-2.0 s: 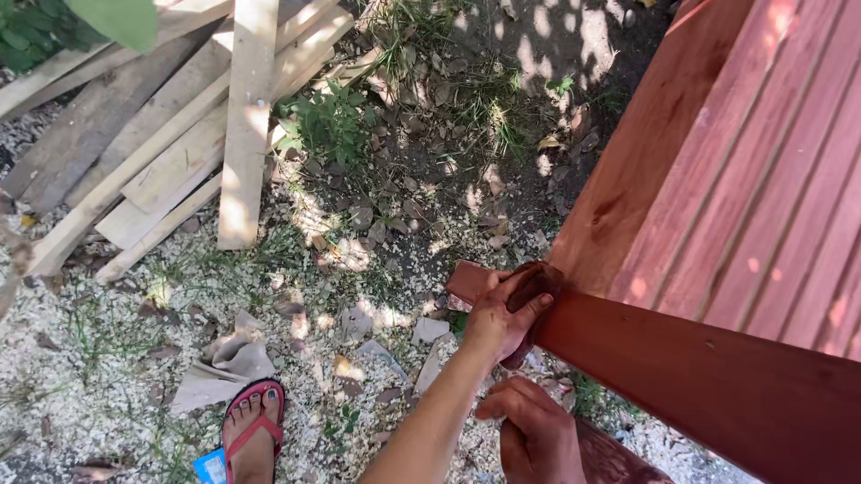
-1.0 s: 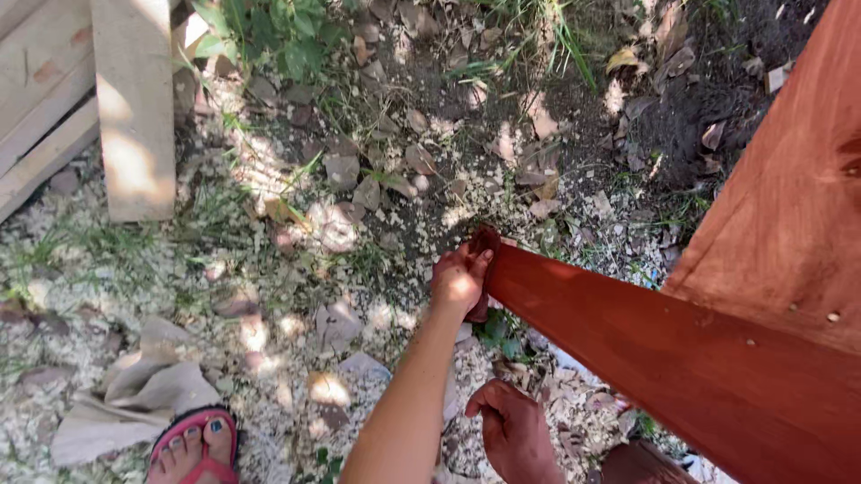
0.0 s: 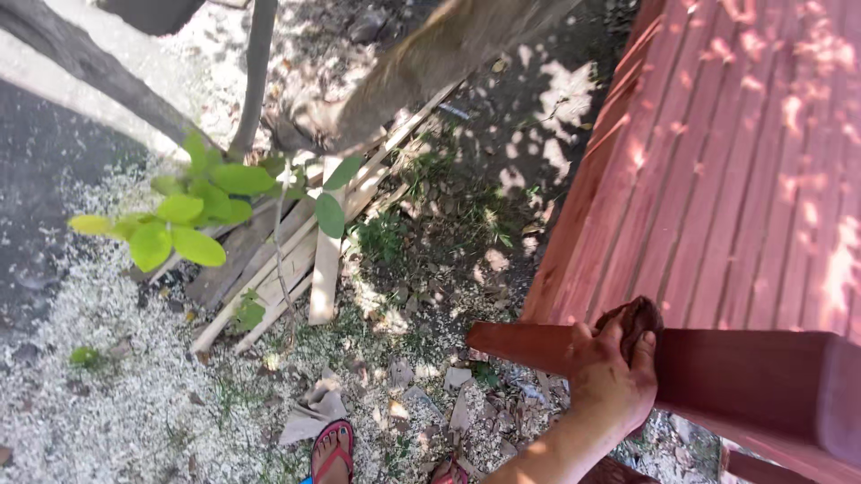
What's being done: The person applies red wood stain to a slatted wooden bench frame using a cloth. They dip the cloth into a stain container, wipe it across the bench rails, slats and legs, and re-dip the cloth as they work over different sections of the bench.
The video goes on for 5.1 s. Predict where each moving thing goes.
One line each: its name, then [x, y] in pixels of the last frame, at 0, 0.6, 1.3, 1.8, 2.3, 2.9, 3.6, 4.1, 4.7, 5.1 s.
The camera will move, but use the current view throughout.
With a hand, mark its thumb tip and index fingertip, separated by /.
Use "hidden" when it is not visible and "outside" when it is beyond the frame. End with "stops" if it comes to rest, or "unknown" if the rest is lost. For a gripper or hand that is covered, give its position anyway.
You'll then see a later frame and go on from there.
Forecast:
red-stained cloth: [635, 323] outside [767, 369] outside outside outside outside outside outside outside
left hand: [648, 339]/[623, 313] outside [721, 335]/[683, 343] [776, 448]/[748, 393] outside outside outside outside outside outside
right hand: [584, 338]/[588, 321] [859, 437]/outside [729, 403]/[790, 340] outside outside outside outside outside outside outside

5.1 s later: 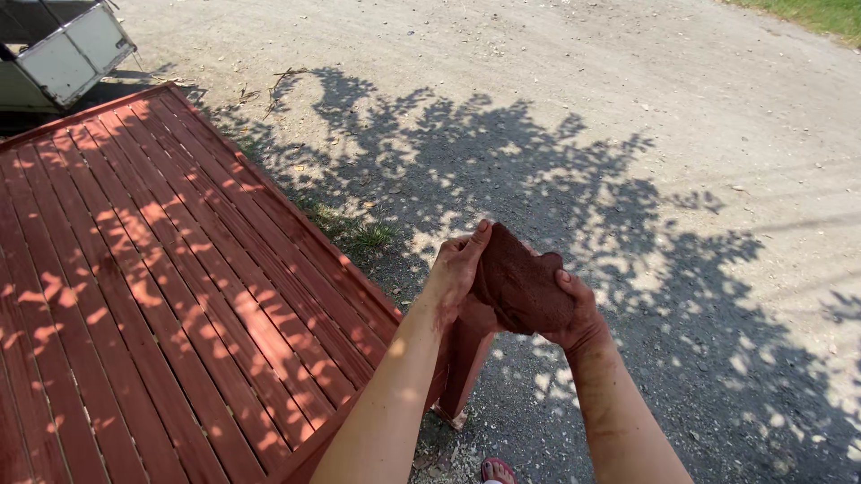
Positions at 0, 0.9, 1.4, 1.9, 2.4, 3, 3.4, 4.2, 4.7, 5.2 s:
red-stained cloth: [519, 282] [437, 304] [406, 280] [409, 274] [423, 307] [421, 343] [409, 332] [402, 323] [414, 359] [410, 374]
left hand: [484, 225]/[473, 258] [381, 295]/[381, 289] [367, 294]/[368, 289] [342, 326]/[336, 316] [386, 351]/[374, 338] [393, 344]/[368, 342] [395, 340]/[367, 338] [392, 341]/[363, 336] [398, 379]/[364, 402] [417, 424]/[407, 429]
right hand: [555, 276]/[517, 254] [445, 355]/[426, 325] [409, 307]/[402, 294] [413, 306]/[405, 290] [447, 331]/[430, 312] [422, 340]/[411, 322] [419, 336]/[412, 316] [421, 336]/[412, 311] [415, 356]/[407, 343] [409, 371]/[403, 359]

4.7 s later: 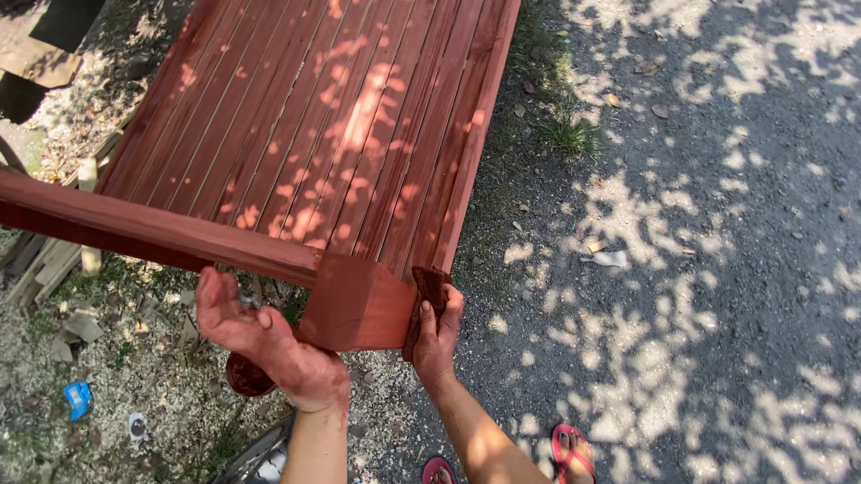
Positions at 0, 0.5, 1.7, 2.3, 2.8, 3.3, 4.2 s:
red-stained cloth: [425, 304] [431, 305] [371, 208] [271, 185] [157, 160] [47, 142] [241, 94]
left hand: [273, 317]/[242, 290] [379, 345]/[376, 336] [305, 297]/[280, 300] [210, 239]/[182, 216] [112, 192]/[76, 172] [40, 180]/[10, 157] [200, 138]/[167, 74]
right hand: [428, 303]/[440, 284] [433, 303]/[442, 287] [356, 205]/[375, 175] [269, 224]/[272, 171] [148, 203]/[147, 158] [42, 177]/[34, 141] [234, 136]/[240, 87]

